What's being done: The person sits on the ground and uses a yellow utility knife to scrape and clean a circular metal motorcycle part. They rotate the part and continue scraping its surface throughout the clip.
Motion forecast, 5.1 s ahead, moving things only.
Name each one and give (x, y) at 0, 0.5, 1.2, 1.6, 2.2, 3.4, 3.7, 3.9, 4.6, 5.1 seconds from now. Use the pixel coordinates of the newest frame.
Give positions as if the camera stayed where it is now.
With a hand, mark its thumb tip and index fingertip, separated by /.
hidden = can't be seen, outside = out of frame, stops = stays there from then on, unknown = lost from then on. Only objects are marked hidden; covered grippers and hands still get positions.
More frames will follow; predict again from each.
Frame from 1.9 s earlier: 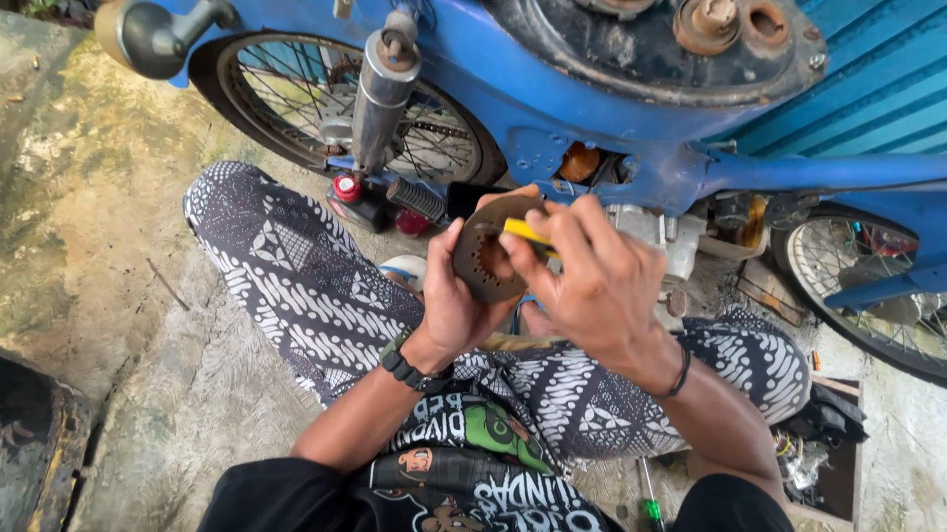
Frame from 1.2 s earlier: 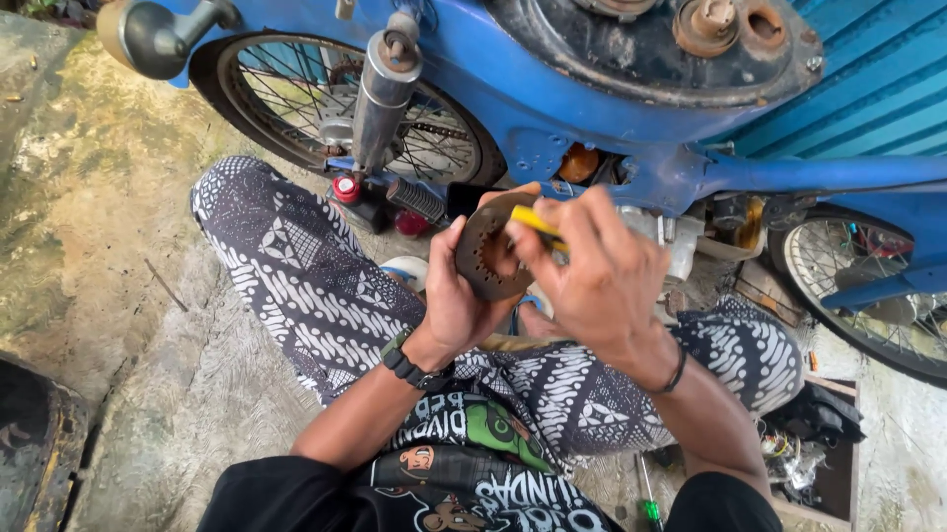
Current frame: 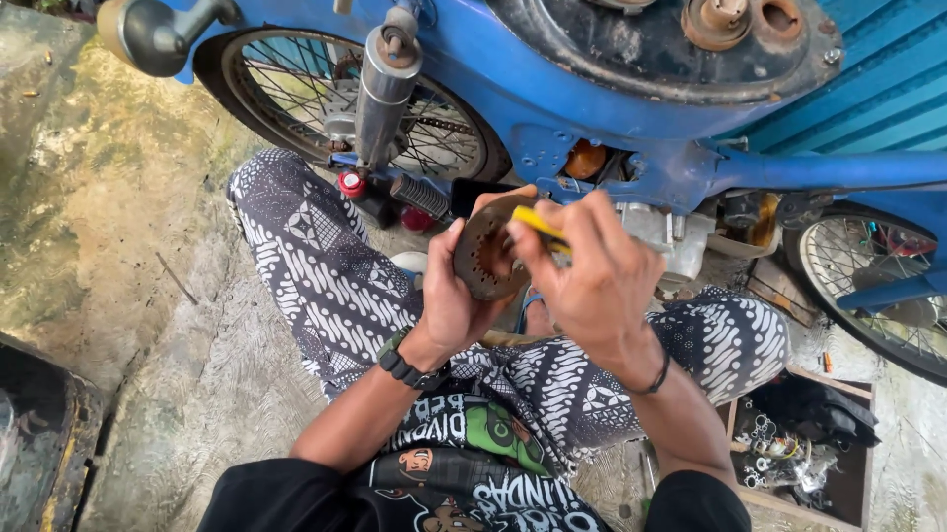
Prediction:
yellow utility knife: (543, 226) (542, 230) (538, 231) (539, 227) (521, 240) (526, 230) (520, 240) (520, 242) stops
right hand: (514, 225)/(546, 223) (506, 232)/(541, 230) (503, 236)/(539, 235) (501, 234)/(536, 227) (493, 237)/(531, 233) (494, 230)/(529, 229) (495, 236)/(535, 234) (492, 237)/(531, 235) (487, 242)/(525, 237) (487, 245)/(522, 237)

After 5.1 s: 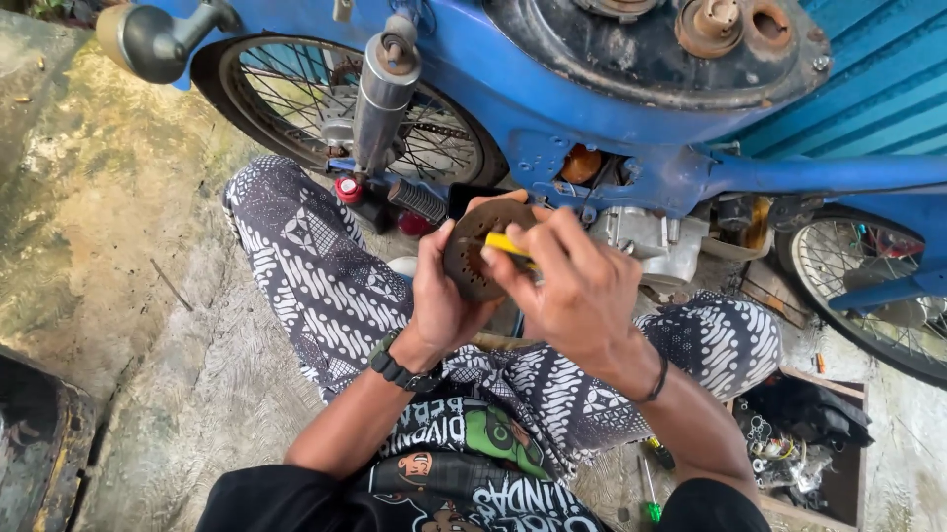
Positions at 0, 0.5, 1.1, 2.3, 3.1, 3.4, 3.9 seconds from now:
round brown metal clutch plate: (488, 251) (491, 254) (494, 252) (530, 254) (519, 240) (519, 248) (517, 261)
yellow utility knife: (513, 248) (516, 248) (519, 242) (619, 252) (594, 251) (592, 270) (561, 284)
left hand: (452, 219)/(519, 197) (454, 219)/(519, 202) (458, 220)/(523, 201) (472, 213)/(561, 210) (470, 208)/(544, 202) (463, 208)/(541, 209) (472, 220)/(559, 222)
right hand: (487, 250)/(521, 241) (485, 245)/(524, 241) (492, 242)/(530, 239) (609, 238)/(616, 217) (585, 259)/(593, 224) (586, 271)/(595, 237) (563, 280)/(570, 258)

